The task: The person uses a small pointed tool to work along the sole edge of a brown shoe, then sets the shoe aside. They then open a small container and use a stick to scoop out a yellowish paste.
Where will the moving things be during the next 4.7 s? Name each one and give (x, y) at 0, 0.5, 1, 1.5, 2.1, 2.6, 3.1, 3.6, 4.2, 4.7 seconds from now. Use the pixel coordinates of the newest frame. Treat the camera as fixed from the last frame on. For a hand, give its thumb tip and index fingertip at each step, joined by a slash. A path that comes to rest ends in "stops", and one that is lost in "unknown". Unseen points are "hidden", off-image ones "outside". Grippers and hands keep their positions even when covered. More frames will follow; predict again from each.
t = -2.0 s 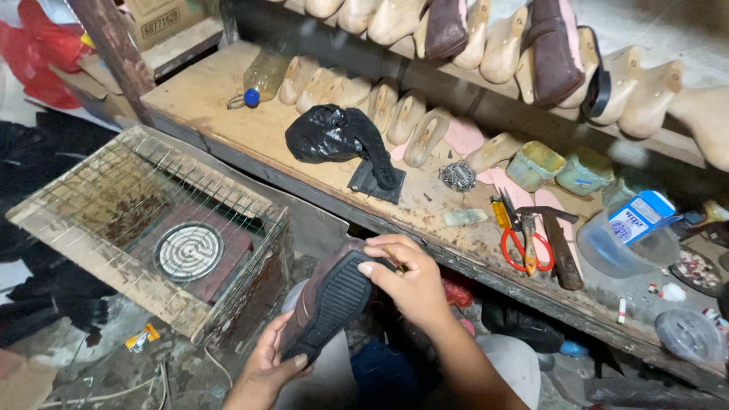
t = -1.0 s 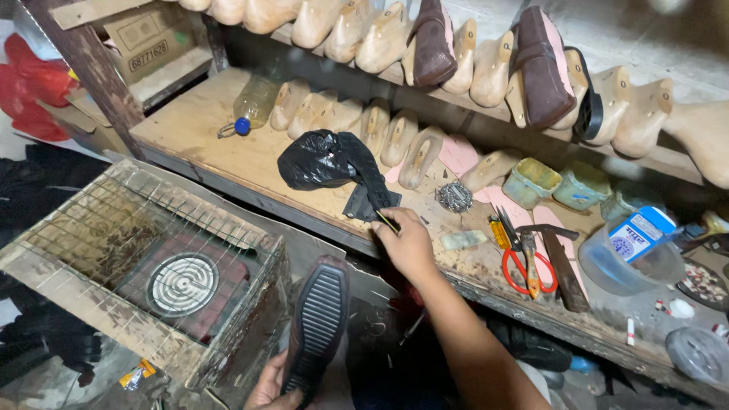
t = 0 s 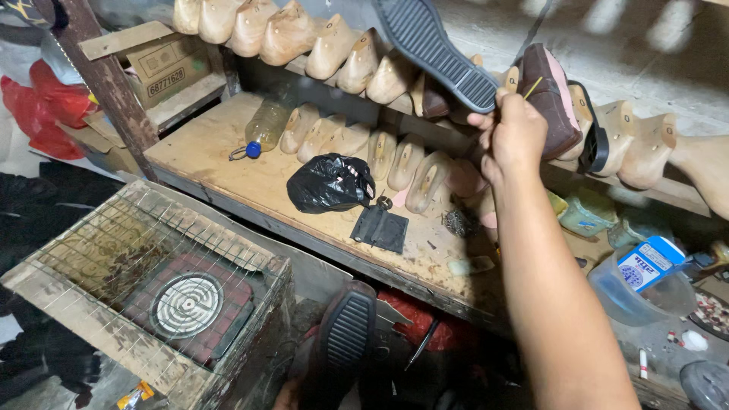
brown shoe with black ribbed sole: (339, 345) (343, 349) (348, 361) (412, 385) (386, 385) (385, 383) (383, 383) (384, 382) (390, 378) (356, 346)
thin yellow pointed tool: (532, 89) (469, 221) (420, 322) (478, 377) (392, 385) (389, 382) (386, 386) (387, 383) (471, 347) (422, 304)
loose black rubber sole: (434, 51) (466, 120) stops
left hand: (320, 394)/(308, 345) outside/(312, 372) (305, 405)/(297, 352) (369, 401)/(370, 359) (368, 408)/(372, 361) (367, 409)/(369, 361) (365, 407)/(370, 359) outside/(370, 361) (344, 385)/(347, 363) outside/(329, 366)
right hand: (505, 93)/(491, 96) (387, 264)/(375, 250) (404, 328)/(406, 339) (463, 391)/(476, 383) outside/(382, 369) outside/(379, 368) outside/(378, 372) outside/(381, 367) (447, 350)/(465, 325) (395, 313)/(399, 285)

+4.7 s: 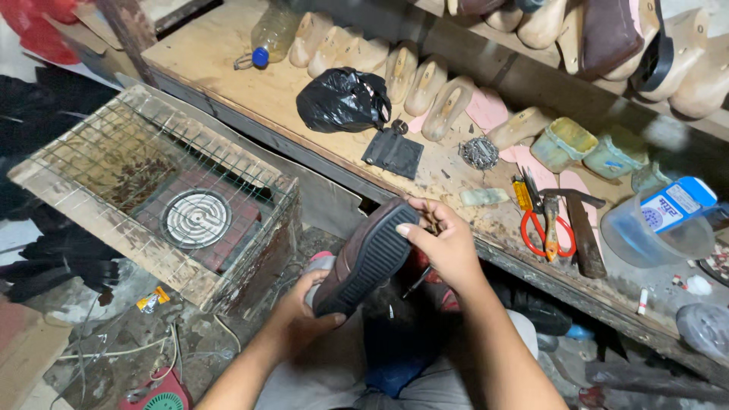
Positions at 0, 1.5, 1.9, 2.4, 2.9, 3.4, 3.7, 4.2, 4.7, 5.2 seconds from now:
brown shoe with black ribbed sole: (362, 260) (296, 213) (314, 213) (304, 209) (308, 211) (316, 222) (325, 228) (334, 246) (340, 257) (320, 251)
thin yellow pointed tool: (433, 224) hidden hidden (390, 265) (389, 270) (388, 275) (388, 278) (390, 267) (392, 256) (415, 258)
left hand: (341, 320)/(335, 277) (334, 269)/(321, 213) (345, 239)/(312, 211) (340, 214)/(305, 207) (334, 221)/(321, 203) (340, 242)/(332, 211) (355, 257)/(320, 208) (355, 278)/(331, 226) (362, 294)/(333, 230) (351, 284)/(347, 242)
right hand: (405, 231)/(411, 206) (340, 289)/(342, 239) (363, 277)/(354, 238) (361, 277)/(376, 235) (359, 293)/(373, 247) (354, 313)/(370, 269) (374, 288)/(380, 258) (377, 265)/(367, 248) (373, 264)/(375, 232) (417, 260)/(397, 249)

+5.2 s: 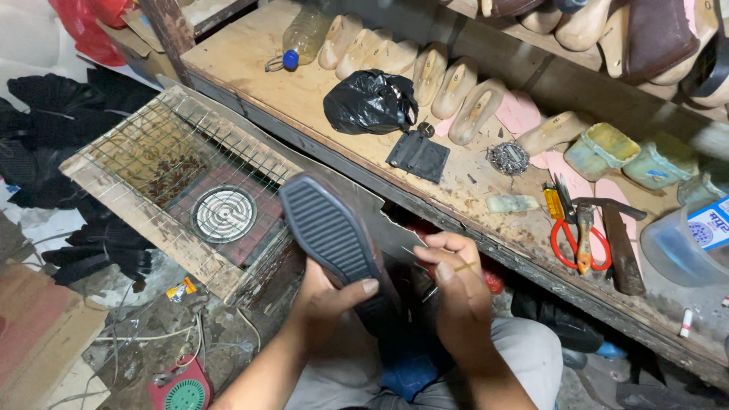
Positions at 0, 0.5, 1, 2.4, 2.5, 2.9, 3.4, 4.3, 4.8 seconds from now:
brown shoe with black ribbed sole: (343, 253) (323, 237) (316, 232) (298, 228) (299, 227) (309, 228) (311, 220) stops
thin yellow pointed tool: (439, 264) (388, 265) (382, 264) (396, 286) (420, 264) (392, 269) (396, 264) (398, 267) (389, 274)
left hand: (372, 287)/(370, 245) (356, 269)/(337, 223) (354, 260)/(328, 213) (335, 250)/(317, 211) (338, 254)/(323, 214) (351, 257)/(334, 218) (347, 240)/(320, 205) (337, 225)/(334, 224) (336, 224)/(313, 219)
right hand: (441, 267)/(420, 255) (398, 277)/(391, 262) (396, 281)/(391, 267) (383, 309)/(387, 269) (414, 291)/(402, 270) (396, 282)/(392, 264) (393, 269)/(388, 259) (390, 274)/(388, 271) (380, 280)/(380, 276)

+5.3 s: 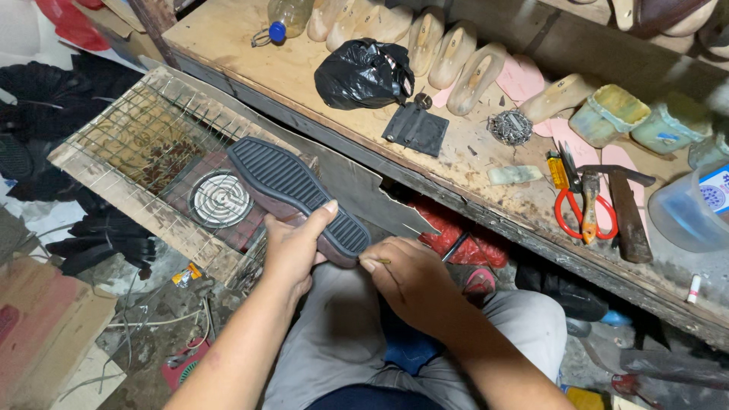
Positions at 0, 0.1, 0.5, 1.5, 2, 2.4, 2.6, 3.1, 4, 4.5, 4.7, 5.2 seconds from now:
brown shoe with black ribbed sole: (297, 200) (300, 201) (304, 202) (326, 217) (327, 218) (329, 219) (327, 231) (320, 235) (352, 246) (339, 260) stops
thin yellow pointed tool: (378, 261) (373, 264) (346, 262) (344, 252) (342, 245) (342, 253) (362, 241) (351, 240) hidden hidden hidden (405, 228)
left hand: (331, 205)/(297, 202) (335, 208)/(298, 202) (343, 218)/(305, 209) (358, 249)/(315, 218) (359, 251)/(318, 214) (356, 253)/(322, 215) (348, 257)/(325, 214) (339, 268)/(321, 217) (367, 286)/(340, 208) (344, 239)/(338, 203) (346, 236)/(340, 207) (359, 243)/(354, 219)
right hand: (369, 265)/(367, 260) (364, 268)/(361, 263) (356, 270)/(348, 259) (359, 268)/(352, 256) (354, 265)/(348, 250) (353, 268)/(346, 256) (375, 260)/(368, 248) (361, 271)/(358, 252) (356, 264)/(361, 236) (345, 285)/(355, 243) (347, 286)/(356, 241) (433, 243)/(413, 225)

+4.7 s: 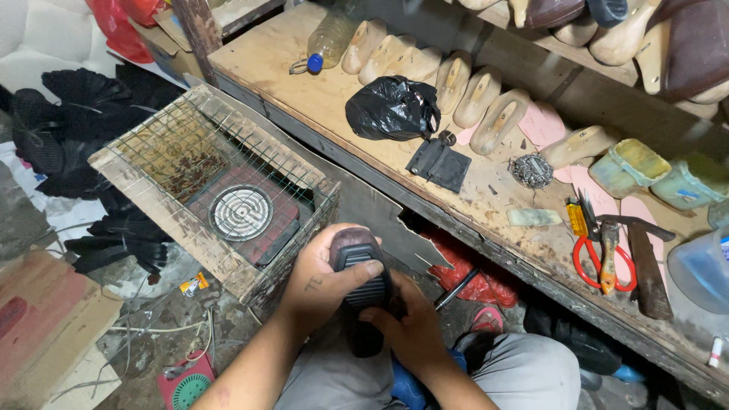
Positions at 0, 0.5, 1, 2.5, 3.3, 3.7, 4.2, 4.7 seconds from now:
brown shoe with black ribbed sole: (363, 287) (368, 293) (374, 296) (369, 298) (342, 288) (338, 286) (331, 281) (340, 279)
thin yellow pointed tool: hidden (434, 264) (388, 270) (398, 270) (377, 290) (373, 282) (370, 291) hidden
left hand: (375, 267)/(370, 236) (388, 275)/(383, 250) (400, 282)/(396, 256) (383, 284)/(382, 256) (340, 262)/(332, 234) (330, 258)/(324, 231) (315, 248)/(313, 228) (329, 240)/(326, 220)
right hand: (367, 315)/(379, 270) (461, 282)/(442, 263) (413, 285)/(405, 275) (419, 292)/(415, 280) (386, 318)/(385, 303) (375, 319)/(378, 298) (376, 324)/(377, 308) (397, 320)/(398, 307)

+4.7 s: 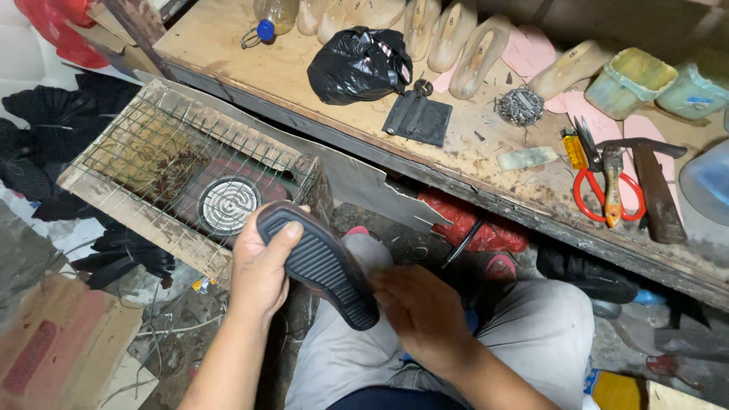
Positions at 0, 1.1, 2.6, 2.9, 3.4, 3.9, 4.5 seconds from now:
brown shoe with black ribbed sole: (318, 264) (394, 256) (393, 257) (396, 258) (425, 248) (449, 275) (464, 285)
thin yellow pointed tool: hidden (397, 234) (393, 230) (417, 232) (468, 239) (532, 258) (533, 278)
left hand: (296, 226)/(293, 205) (405, 229)/(406, 209) (401, 229)/(399, 203) (409, 234)/(408, 211) (443, 279)/(417, 188) (413, 305)/(421, 263) (435, 300)/(422, 287)
right hand: (379, 298)/(378, 285) (416, 247)/(413, 241) (416, 244)/(412, 236) (436, 242)/(431, 234) (435, 255)/(430, 219) (514, 255)/(507, 265) (516, 276)/(507, 272)

